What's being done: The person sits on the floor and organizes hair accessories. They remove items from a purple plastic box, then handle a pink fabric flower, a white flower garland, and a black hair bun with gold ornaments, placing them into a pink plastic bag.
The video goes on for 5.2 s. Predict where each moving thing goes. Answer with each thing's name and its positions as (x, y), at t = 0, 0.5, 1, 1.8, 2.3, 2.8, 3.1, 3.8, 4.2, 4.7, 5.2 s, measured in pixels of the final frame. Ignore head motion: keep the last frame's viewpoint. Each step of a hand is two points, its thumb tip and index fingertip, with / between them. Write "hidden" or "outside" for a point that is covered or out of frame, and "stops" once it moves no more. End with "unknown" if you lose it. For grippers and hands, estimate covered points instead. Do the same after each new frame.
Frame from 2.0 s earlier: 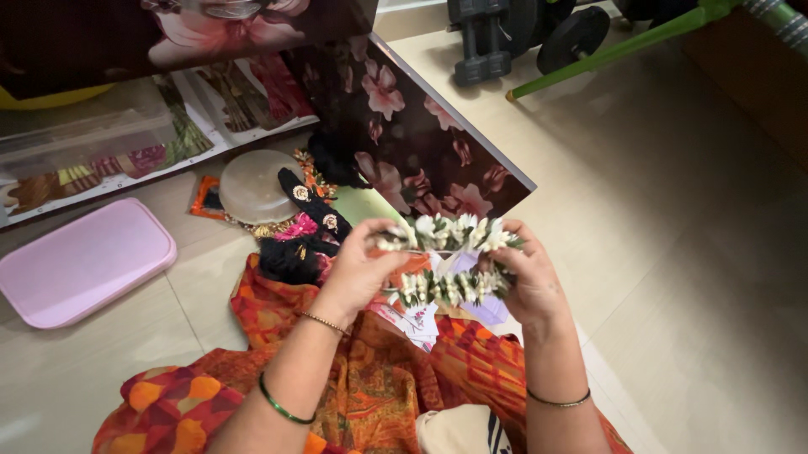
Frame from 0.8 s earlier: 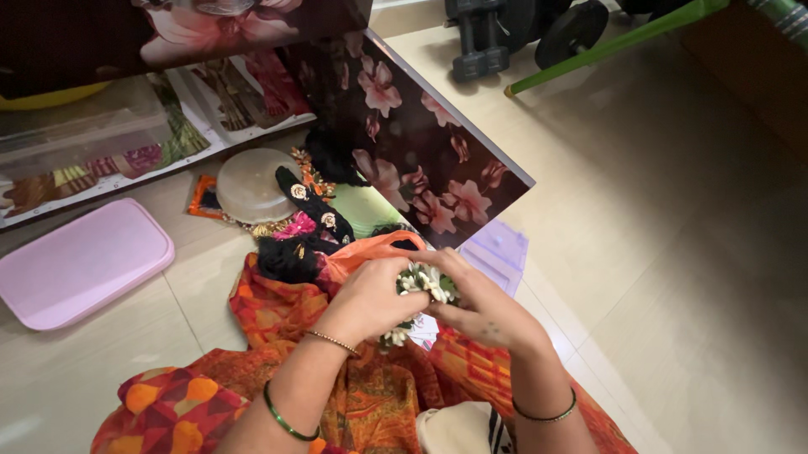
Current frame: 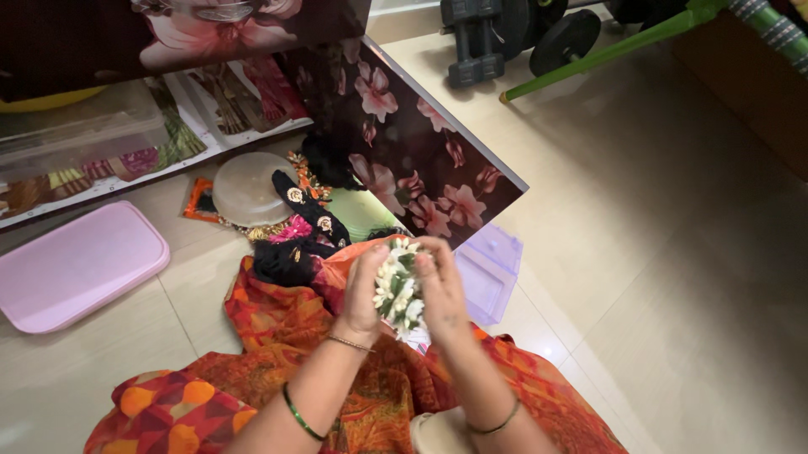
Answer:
white flower garland: (400, 288) (407, 280) (470, 252) (416, 317) (415, 300) hidden hidden hidden hidden hidden hidden
orange-pink plastic bag: (348, 265) (348, 265) (385, 272) (413, 281) (418, 280) (415, 296) (405, 300) (395, 334) stops
black hairpiece with gold ornaments: (316, 219) (316, 219) (316, 219) (316, 219) (316, 219) (316, 219) (316, 219) (317, 230) (339, 227) (404, 252) (432, 244)
left hand: (383, 249)/(399, 258) (384, 245)/(388, 247) (372, 263)/(358, 231) (396, 273)/(393, 271) (400, 280)/(400, 273) (395, 290)/(393, 275) (379, 284)/(360, 269) (329, 257)/(329, 257) (351, 214)/(340, 213) (386, 216)/(398, 207) (428, 264)/(429, 242)
right hand: (418, 256)/(410, 250) (389, 297)/(407, 241) (468, 252)/(478, 218) (413, 292)/(405, 298) (423, 278)/(407, 278) (404, 301)/(388, 294) (415, 322)/(405, 319) (387, 329)/(381, 310) (394, 289)/(392, 268) (413, 283)/(402, 269) (455, 265)/(443, 254)

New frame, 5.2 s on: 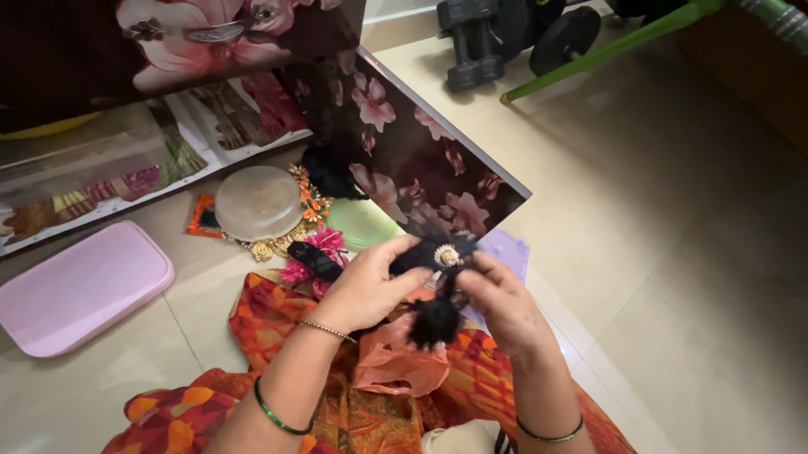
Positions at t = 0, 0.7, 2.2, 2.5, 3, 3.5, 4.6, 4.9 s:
black hairpiece with gold ornaments: (427, 261) (406, 270) (410, 241) (406, 234) (412, 230) (412, 233) (415, 227) (435, 278)
left hand: (431, 273)/(432, 250) (405, 294)/(399, 257) (401, 249)/(408, 190) (396, 245)/(392, 178) (407, 249)/(400, 175) (407, 251)/(398, 170) (429, 264)/(379, 184) (440, 272)/(442, 208)
right hand: (459, 273)/(446, 261) (467, 265)/(470, 258) (421, 291)/(447, 274) (414, 285)/(434, 282) (423, 289)/(449, 269) (427, 293)/(455, 278) (439, 281)/(450, 275) (454, 285)/(472, 259)

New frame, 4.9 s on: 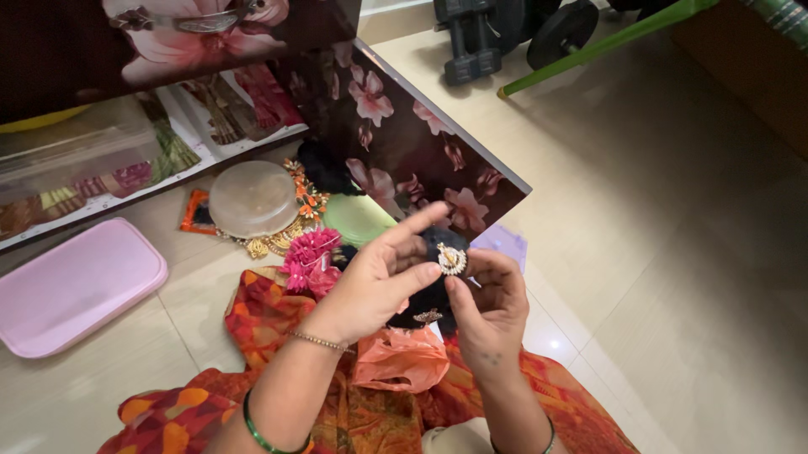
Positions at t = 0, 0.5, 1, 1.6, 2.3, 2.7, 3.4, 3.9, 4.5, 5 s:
black hairpiece with gold ornaments: (433, 275) (449, 306) (466, 295) (464, 297) (488, 307) (466, 291) (483, 322) (483, 331) (462, 327) (445, 295)
left hand: (438, 268)/(439, 203) (458, 293)/(475, 262) (457, 305)/(483, 256) (460, 320)/(485, 263) (502, 348)/(503, 293) (479, 326)/(480, 305) (484, 329)/(471, 316) (477, 319)/(470, 311) (459, 331)/(469, 289) (435, 283)/(437, 239)
right hand: (451, 282)/(470, 255) (467, 309)/(489, 278) (458, 320)/(500, 275) (465, 334)/(483, 287) (523, 347)/(528, 292) (484, 329)/(507, 281) (488, 347)/(501, 297) (490, 336)/(497, 283) (500, 318)/(484, 271) (440, 323)/(458, 269)

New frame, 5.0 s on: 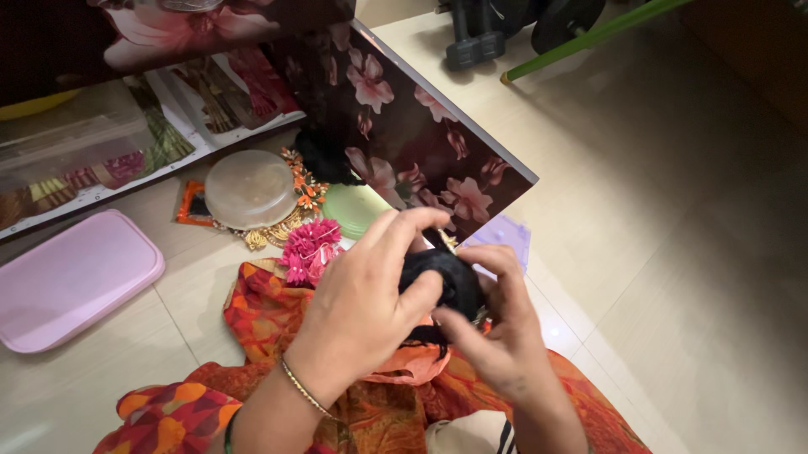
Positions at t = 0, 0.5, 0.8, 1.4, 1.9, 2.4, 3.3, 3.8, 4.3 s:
black hairpiece with gold ornaments: (444, 285) (457, 324) (457, 323) (436, 270) (384, 248) (402, 255) (431, 298) (433, 301) (440, 309)
left hand: (434, 273)/(436, 226) (450, 322)/(438, 337) (451, 353)/(448, 344) (421, 267)/(424, 246) (382, 219)/(376, 197) (395, 229)/(396, 209) (428, 314)/(450, 256) (444, 273)/(453, 248) (449, 260)/(454, 252)
right hand: (439, 314)/(458, 258) (484, 273)/(478, 281) (490, 270)/(483, 276) (439, 293)/(463, 279) (435, 304)/(455, 282) (421, 308)/(434, 282) (455, 308)/(455, 265) (461, 299)/(465, 263) (477, 282)/(473, 255)

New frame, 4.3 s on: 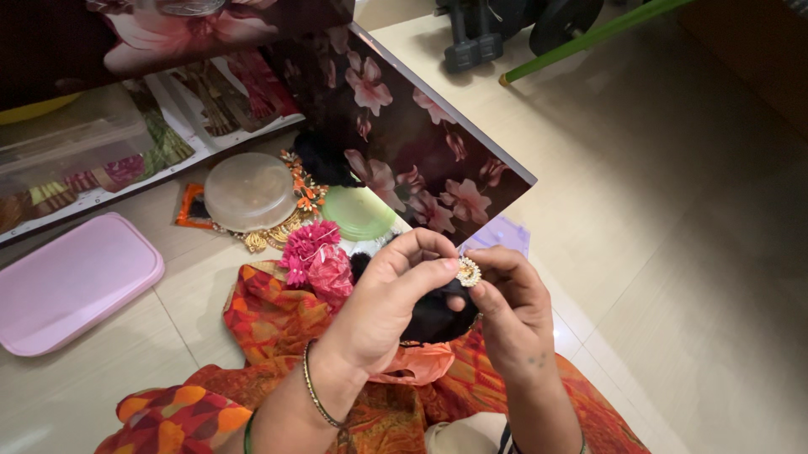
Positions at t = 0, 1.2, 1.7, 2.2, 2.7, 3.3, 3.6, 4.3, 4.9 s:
black hairpiece with gold ornaments: (439, 311) (464, 297) (446, 312) (436, 266) (408, 279) (369, 274) (361, 276) (389, 293) (413, 283)
left hand: (448, 263)/(453, 255) (424, 270)/(434, 269) (462, 292)/(477, 309) (405, 243)/(429, 242) (354, 227)/(407, 209) (298, 209)/(327, 222) (279, 186)/(315, 214) (418, 270)/(389, 246) (409, 304)/(386, 270)
right hand: (476, 284)/(472, 258) (536, 285)/(509, 237) (500, 270)/(478, 245) (513, 265)/(480, 239) (452, 274)/(445, 249) (399, 285)/(375, 286) (395, 297)/(376, 288) (419, 326)/(401, 291) (415, 297)/(423, 257)

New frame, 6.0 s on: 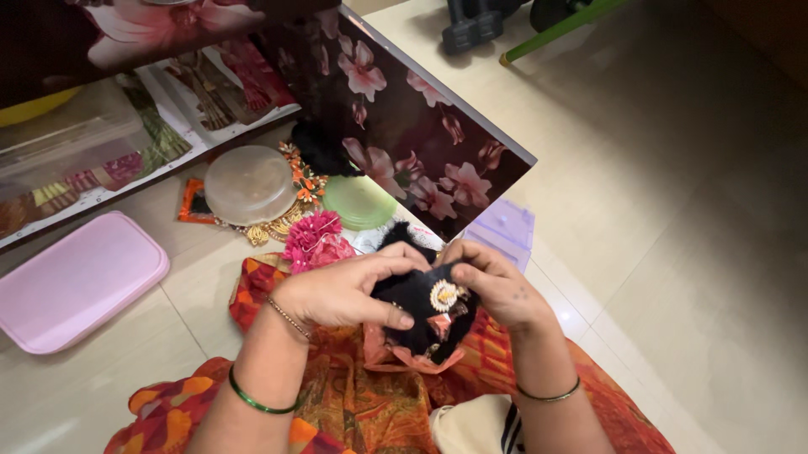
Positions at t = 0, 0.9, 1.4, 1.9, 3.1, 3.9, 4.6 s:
black hairpiece with gold ornaments: (427, 303) (395, 240) (391, 234) (370, 226) (406, 246) (443, 289) (426, 270)
left hand: (408, 330)/(440, 284) (365, 203)/(388, 181) (407, 216)/(372, 193) (395, 213)/(364, 182) (429, 261)/(411, 200) (443, 335)/(448, 271) (419, 294)/(437, 239)
right hand: (457, 269)/(451, 273) (436, 245)/(405, 236) (407, 264)/(392, 259) (388, 284)/(389, 256) (448, 305)/(444, 278) (482, 265)/(484, 254) (470, 234)/(463, 233)

